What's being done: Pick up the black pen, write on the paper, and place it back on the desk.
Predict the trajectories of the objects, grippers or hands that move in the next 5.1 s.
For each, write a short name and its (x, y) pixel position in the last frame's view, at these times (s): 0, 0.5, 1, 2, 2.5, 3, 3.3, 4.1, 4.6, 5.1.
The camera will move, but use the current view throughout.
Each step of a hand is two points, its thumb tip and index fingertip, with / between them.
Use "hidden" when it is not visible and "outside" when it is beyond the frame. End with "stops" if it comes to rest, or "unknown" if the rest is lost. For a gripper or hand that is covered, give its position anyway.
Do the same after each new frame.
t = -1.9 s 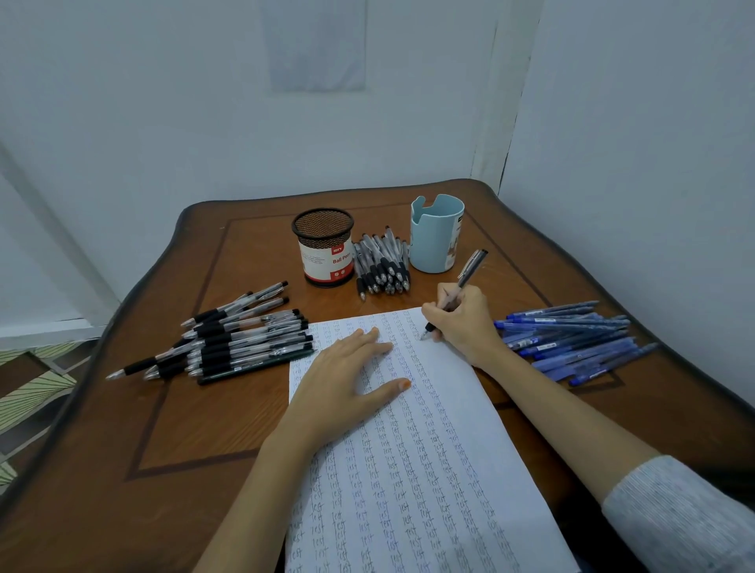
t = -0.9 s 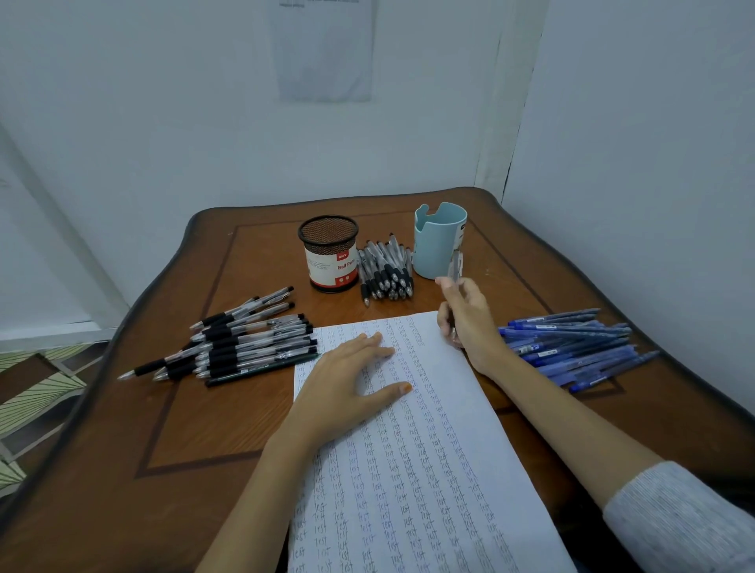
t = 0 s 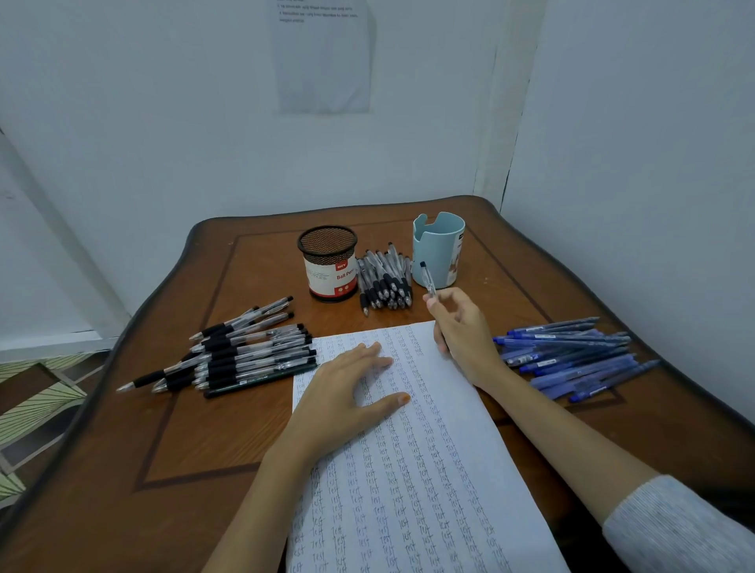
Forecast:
clear pen with black grip: (434, 298) (406, 262) (393, 268) hidden hidden hidden hidden hidden hidden hidden
solid black pen: (262, 380) (262, 380) (262, 380) (260, 380) (387, 308) (467, 311) (455, 312) (454, 315) (439, 305) (159, 471)
left hand: (410, 398)/(396, 355) (402, 390)/(386, 351) (395, 383)/(377, 350) (265, 400)/(260, 377) (284, 401)/(281, 379) (381, 398)/(369, 365) (379, 400)/(368, 368) (381, 402)/(369, 369) (349, 386)/(349, 365) (88, 489)/(102, 469)
right hand: (430, 297)/(426, 298) (408, 277)/(415, 264) (398, 269)/(396, 262) (286, 368)/(286, 358) (377, 327)/(381, 325) (423, 318)/(434, 332) (431, 322)/(443, 331) (428, 329)/(441, 333) (402, 307)/(412, 317) (160, 438)/(166, 445)

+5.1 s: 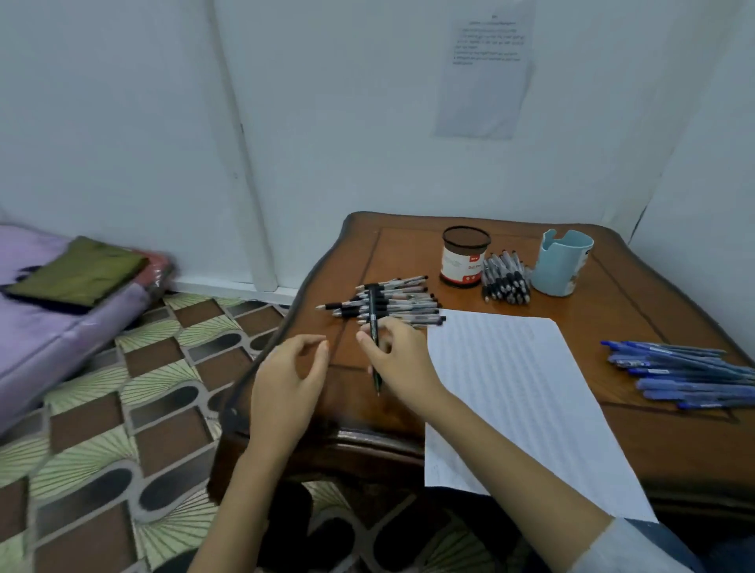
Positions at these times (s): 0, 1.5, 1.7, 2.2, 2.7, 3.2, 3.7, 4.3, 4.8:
solid black pen: (374, 338) outside hidden hidden hidden hidden hidden hidden hidden
clear pen with black grip: hidden hidden hidden hidden (403, 323) (522, 305) (581, 324) (591, 308) (569, 307)
left hand: (323, 343)/(326, 338) (198, 430)/(207, 419) (277, 365)/(286, 358) (421, 334)/(423, 331) (440, 349)/(426, 339) (440, 349)/(428, 337) (470, 331)/(461, 323) (521, 343)/(512, 331) (520, 343)/(513, 328)
right hand: (359, 330)/(361, 336) (244, 425)/(231, 425) (332, 349)/(318, 350) (438, 313)/(434, 309) (430, 325)/(434, 325) (536, 252)/(514, 256) (566, 286)/(546, 278) (545, 297)/(552, 317) (541, 320)/(556, 325)

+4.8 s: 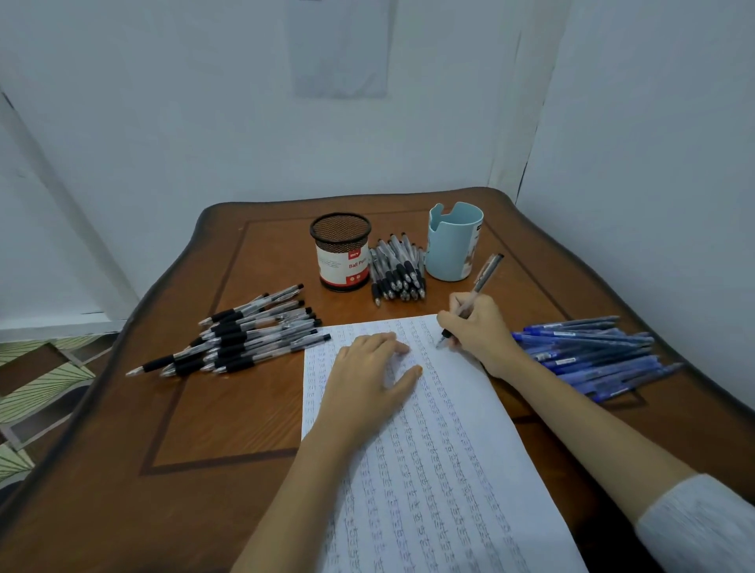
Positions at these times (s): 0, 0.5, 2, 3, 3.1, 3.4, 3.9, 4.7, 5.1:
clear pen with black grip: (471, 300) (471, 304) (474, 303) (455, 293) (454, 293) (446, 296) (402, 252) hidden hidden
white sheet of paper with handwriting: (416, 435) (416, 435) (416, 435) (416, 435) (416, 435) (416, 435) (416, 435) (412, 432) (380, 448)
left hand: (420, 361)/(412, 339) (420, 361)/(412, 339) (419, 364)/(412, 340) (396, 351)/(390, 341) (396, 352)/(391, 341) (394, 351)/(392, 339) (396, 344)/(385, 330) (392, 353)/(377, 344) (329, 383)/(323, 358)
right hand: (444, 319)/(459, 326) (437, 318)/(453, 327) (442, 318)/(457, 327) (446, 290)/(447, 289) (445, 290)/(445, 286) (444, 299)/(443, 290) (411, 258)/(411, 258) (411, 344)/(405, 325) (371, 358)/(369, 336)

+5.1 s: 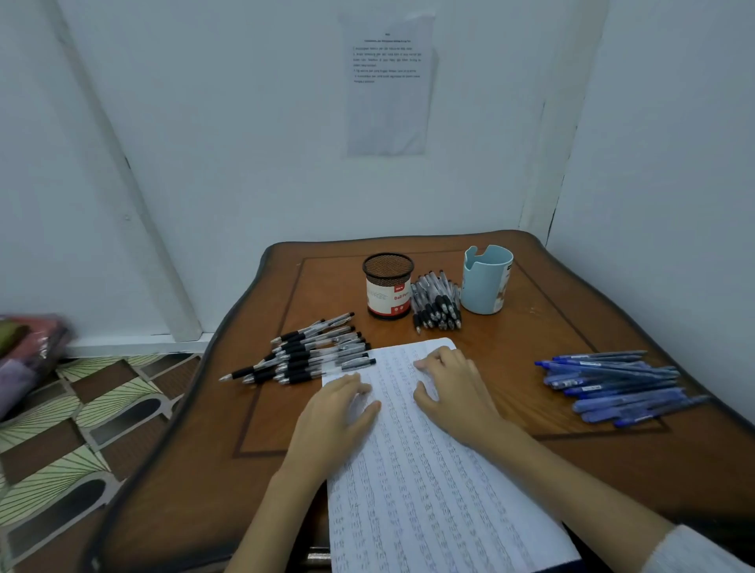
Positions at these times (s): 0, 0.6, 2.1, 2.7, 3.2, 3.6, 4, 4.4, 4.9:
clear pen with black grip: hidden (331, 368) (487, 342) (483, 324) (480, 330) stops
white sheet of paper with handwriting: (422, 455) (412, 450) (412, 434) stops
right hand: (414, 376)/(412, 358) (366, 359)/(368, 357) (490, 318)/(455, 332) (441, 328)/(453, 344) (453, 343)/(463, 353) stops

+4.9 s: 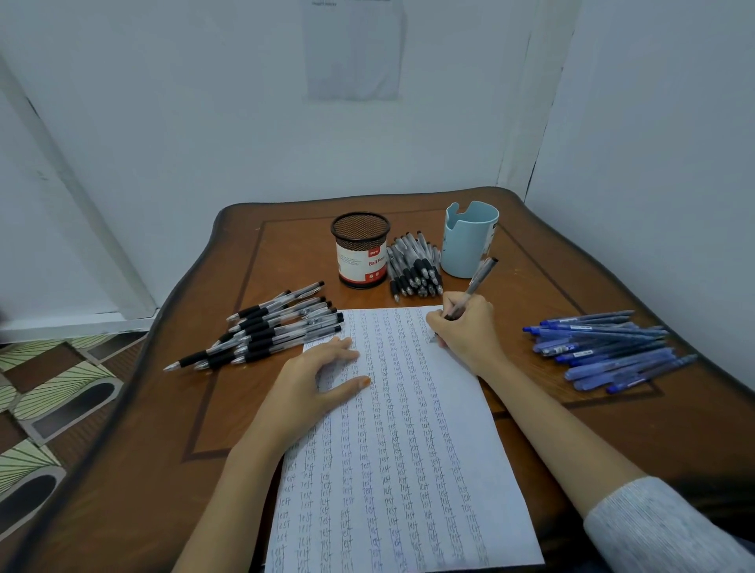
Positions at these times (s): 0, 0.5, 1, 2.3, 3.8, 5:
clear pen with black grip: (466, 298) (470, 291) (436, 316) (398, 264) hidden hidden
clear pen with black grip: hidden hidden hidden hidden (453, 312) (473, 299)
right hand: (434, 315)/(444, 323) (469, 274)/(447, 290) (427, 295)/(421, 302) (400, 262)/(397, 258) (456, 257)/(445, 252) (433, 295)/(448, 322)

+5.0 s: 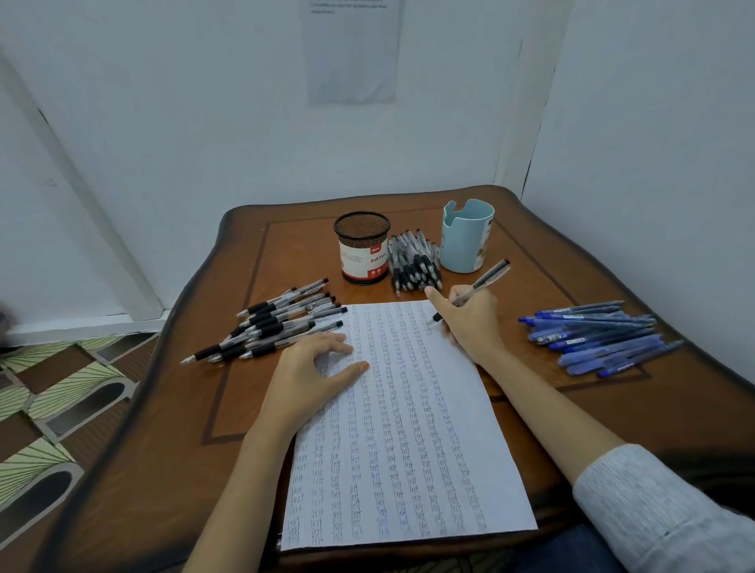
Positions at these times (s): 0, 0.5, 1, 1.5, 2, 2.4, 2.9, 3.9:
clear pen with black grip: (470, 292) (466, 297) (467, 297) (470, 296) (470, 300) (472, 299) (473, 293) (429, 255)
right hand: (432, 289)/(447, 314) (437, 310)/(445, 319) (438, 312)/(445, 318) (428, 299)/(444, 318) (438, 310)/(449, 320) (440, 309)/(449, 318) (458, 270)/(448, 288) (424, 259)/(433, 252)

